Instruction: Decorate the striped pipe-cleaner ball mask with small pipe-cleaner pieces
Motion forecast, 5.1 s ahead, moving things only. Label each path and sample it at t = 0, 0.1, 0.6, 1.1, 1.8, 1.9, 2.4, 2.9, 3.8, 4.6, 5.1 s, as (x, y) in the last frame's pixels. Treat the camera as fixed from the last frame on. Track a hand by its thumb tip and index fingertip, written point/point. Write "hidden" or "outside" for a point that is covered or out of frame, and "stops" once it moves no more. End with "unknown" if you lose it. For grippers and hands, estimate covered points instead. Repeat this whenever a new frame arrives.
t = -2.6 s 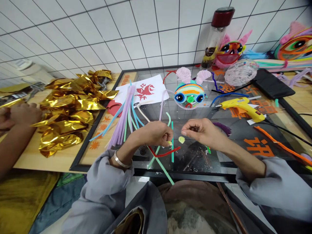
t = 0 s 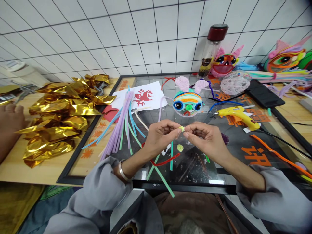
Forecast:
small yellow pipe-cleaner coil: (182, 129) (184, 130) (184, 132) (185, 135) (191, 127) (191, 130) (209, 139) (196, 123) (197, 129) (199, 136) (195, 126)
red pipe cleaner: (163, 163) (163, 163) (163, 163) (163, 163) (147, 137) (145, 138) (134, 144) stops
short teal pipe cleaner: (172, 155) (172, 155) (172, 155) (172, 155) (171, 137) (160, 129) stops
left hand: (185, 131)/(181, 131) (185, 132)/(182, 133) (186, 134)/(183, 135) (184, 135)/(182, 139) (168, 158)/(167, 161) (163, 145)/(163, 148) (204, 141)/(206, 139) (193, 124)/(193, 131) (196, 131)/(193, 134) (195, 137)/(193, 139) (194, 129)/(191, 133)
right hand: (184, 133)/(183, 136) (184, 133)/(184, 137) (185, 133)/(187, 135) (184, 136)/(187, 139) (189, 129)/(194, 129) (189, 134)/(191, 133) (208, 143)/(207, 127) (199, 124)/(198, 119) (197, 130)/(201, 134) (199, 135)/(202, 138) (195, 128)/(197, 133)

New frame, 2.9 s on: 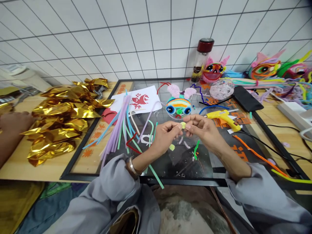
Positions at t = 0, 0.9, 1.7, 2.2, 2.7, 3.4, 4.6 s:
small yellow pipe-cleaner coil: (183, 125) (184, 130) (186, 136) (183, 128) (181, 126) (183, 127) (176, 125)
left hand: (182, 126)/(181, 132) (184, 132)/(182, 134) (183, 137)/(181, 138) (183, 130)/(181, 134) (180, 125)/(179, 130) (179, 124)/(179, 131) (177, 123)/(176, 129)
right hand: (185, 126)/(185, 121) (184, 131)/(188, 134) (186, 135)/(189, 138) (184, 129)/(185, 134) (183, 125)/(185, 131) (182, 129)/(187, 135) (223, 111)/(227, 110)

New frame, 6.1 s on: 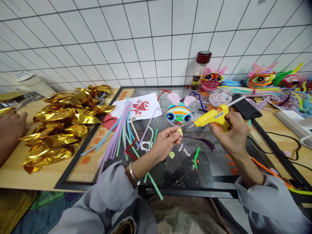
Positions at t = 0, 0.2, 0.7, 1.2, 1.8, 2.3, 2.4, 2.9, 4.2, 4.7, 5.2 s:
yellow hot glue gun: (214, 116) (216, 117) (212, 119) (211, 121) stops
right hand: (212, 124)/(220, 122) (213, 125)/(224, 128) (210, 126)/(220, 132) (210, 127)/(217, 132) stops

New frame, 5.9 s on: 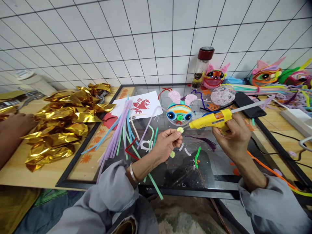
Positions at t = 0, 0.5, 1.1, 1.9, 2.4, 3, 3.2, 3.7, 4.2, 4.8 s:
small yellow pipe-cleaner coil: (180, 130) (179, 130) (182, 134) (183, 139) (202, 114) (193, 106) (192, 107) (190, 109) stops
yellow hot glue gun: (214, 119) (213, 120) (222, 118) (251, 132) stops
left hand: (183, 133)/(179, 136) (183, 132)/(179, 136) (184, 136)/(183, 137) (184, 144)/(183, 145) (182, 127)/(177, 128) (178, 110)/(170, 99) (178, 112)/(173, 103) (179, 115)/(174, 105) stops
right hand: (217, 126)/(221, 132) (216, 127)/(223, 134) (219, 125)/(226, 127) (187, 141)/(183, 137) (203, 115)/(202, 116) (193, 106)/(195, 109) (191, 107)/(194, 110) (192, 110)/(192, 112) stops

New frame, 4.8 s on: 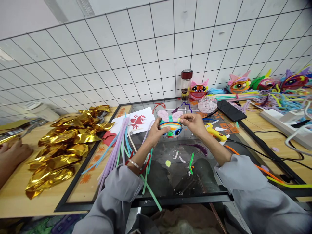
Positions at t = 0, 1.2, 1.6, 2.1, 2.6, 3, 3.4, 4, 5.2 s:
right hand: (180, 121)/(180, 122) (179, 121)/(180, 122) (179, 121)/(180, 122) (179, 121)/(180, 123) (178, 121)/(180, 123) (178, 121)/(179, 122) (178, 123)/(179, 122) (179, 123)/(180, 121) (184, 129)/(184, 124)

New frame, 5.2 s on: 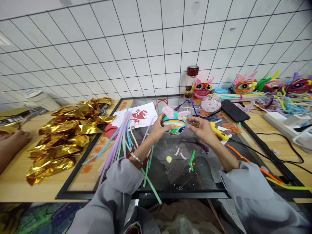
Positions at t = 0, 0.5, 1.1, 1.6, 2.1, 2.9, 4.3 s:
small yellow pipe-cleaner coil: (184, 118) hidden hidden (185, 117) (180, 111) (174, 106) (186, 113)
striped ball mask with pink ears: (174, 125) (175, 126) (174, 126) (174, 123) (172, 120) (168, 117) (176, 122)
left hand: (175, 126)/(169, 114) (176, 128)/(169, 114) (175, 126)/(171, 116) (177, 128)/(170, 113) (173, 123)/(165, 112) (167, 117)/(162, 112) (176, 123)/(170, 114)
right hand: (187, 126)/(187, 121) (187, 130)/(184, 123) (184, 132)/(183, 121) (184, 123)/(187, 118) (184, 121)/(185, 116) (180, 132)/(175, 130) (193, 130)/(188, 131)

